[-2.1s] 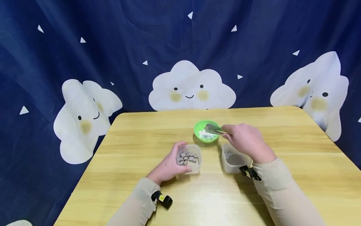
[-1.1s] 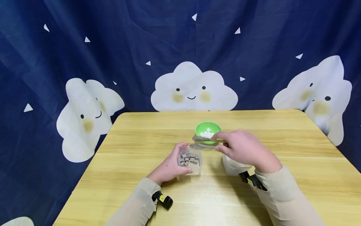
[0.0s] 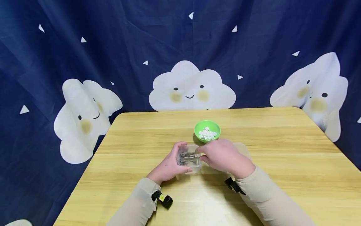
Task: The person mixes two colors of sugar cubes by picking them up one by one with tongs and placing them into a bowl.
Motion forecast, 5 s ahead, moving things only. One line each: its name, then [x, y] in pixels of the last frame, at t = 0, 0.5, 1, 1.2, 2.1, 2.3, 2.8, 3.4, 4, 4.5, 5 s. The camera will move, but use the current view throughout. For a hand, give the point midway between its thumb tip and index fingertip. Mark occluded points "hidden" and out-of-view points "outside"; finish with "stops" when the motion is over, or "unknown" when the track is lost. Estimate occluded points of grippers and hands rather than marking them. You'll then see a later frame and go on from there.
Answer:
metal tongs: [192, 156] [194, 151] [215, 129] [218, 129] [209, 135] [204, 141] [196, 150] [192, 154] [193, 151] [206, 136] [217, 130]
right hand: [198, 159] [201, 152] [223, 132] [224, 132] [216, 138] [211, 142] [202, 152] [197, 156] [199, 154] [214, 138] [224, 132]

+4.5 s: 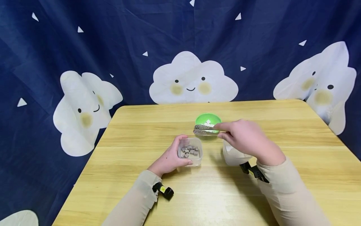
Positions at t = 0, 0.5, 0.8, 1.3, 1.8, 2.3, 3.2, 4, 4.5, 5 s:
metal tongs: [208, 131] [219, 124] [221, 123] [220, 122] [208, 130] [197, 144] [195, 144] [212, 123] [212, 123] [207, 132]
right hand: [216, 133] [226, 127] [227, 126] [226, 126] [216, 133] [206, 148] [202, 148] [219, 128] [219, 128] [214, 135]

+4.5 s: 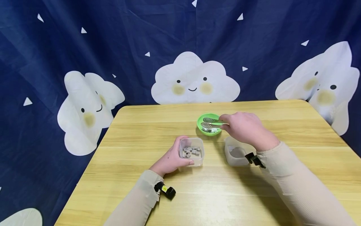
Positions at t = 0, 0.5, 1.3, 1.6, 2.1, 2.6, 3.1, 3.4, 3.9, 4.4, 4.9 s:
metal tongs: [214, 123] [209, 132] [195, 146] [194, 147] [196, 146] [195, 146] [195, 142] [200, 135] [216, 122] [216, 121] [205, 133]
right hand: [221, 128] [216, 134] [202, 148] [201, 148] [202, 148] [201, 149] [203, 145] [208, 136] [223, 124] [223, 125] [213, 134]

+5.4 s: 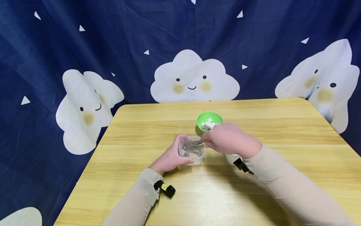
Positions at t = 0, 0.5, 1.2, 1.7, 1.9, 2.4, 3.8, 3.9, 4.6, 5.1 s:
metal tongs: [196, 145] [195, 146] [201, 135] [208, 126] [215, 123] [223, 120] [196, 146] [193, 148] [195, 144] [199, 134]
right hand: [205, 147] [201, 148] [210, 136] [217, 127] [223, 125] [230, 123] [203, 151] [201, 152] [201, 146] [208, 136]

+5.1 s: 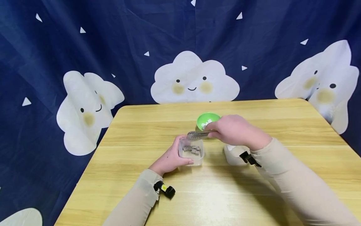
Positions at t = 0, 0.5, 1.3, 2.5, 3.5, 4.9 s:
metal tongs: [199, 135] [215, 123] [217, 122] [191, 145] [197, 132] [223, 122]
right hand: [207, 136] [222, 125] [225, 125] [198, 148] [206, 135] [230, 124]

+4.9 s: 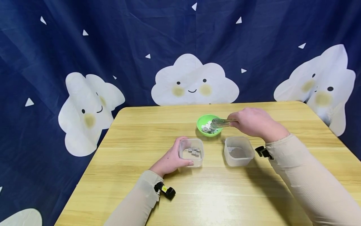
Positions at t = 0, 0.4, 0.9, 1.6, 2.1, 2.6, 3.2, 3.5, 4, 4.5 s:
metal tongs: [223, 123] [219, 124] [204, 134] [196, 147] [192, 149] [195, 138] [212, 121] [214, 120] [209, 124] [198, 141]
right hand: [230, 126] [227, 127] [212, 137] [202, 149] [199, 152] [204, 141] [220, 124] [223, 124] [216, 126] [208, 141]

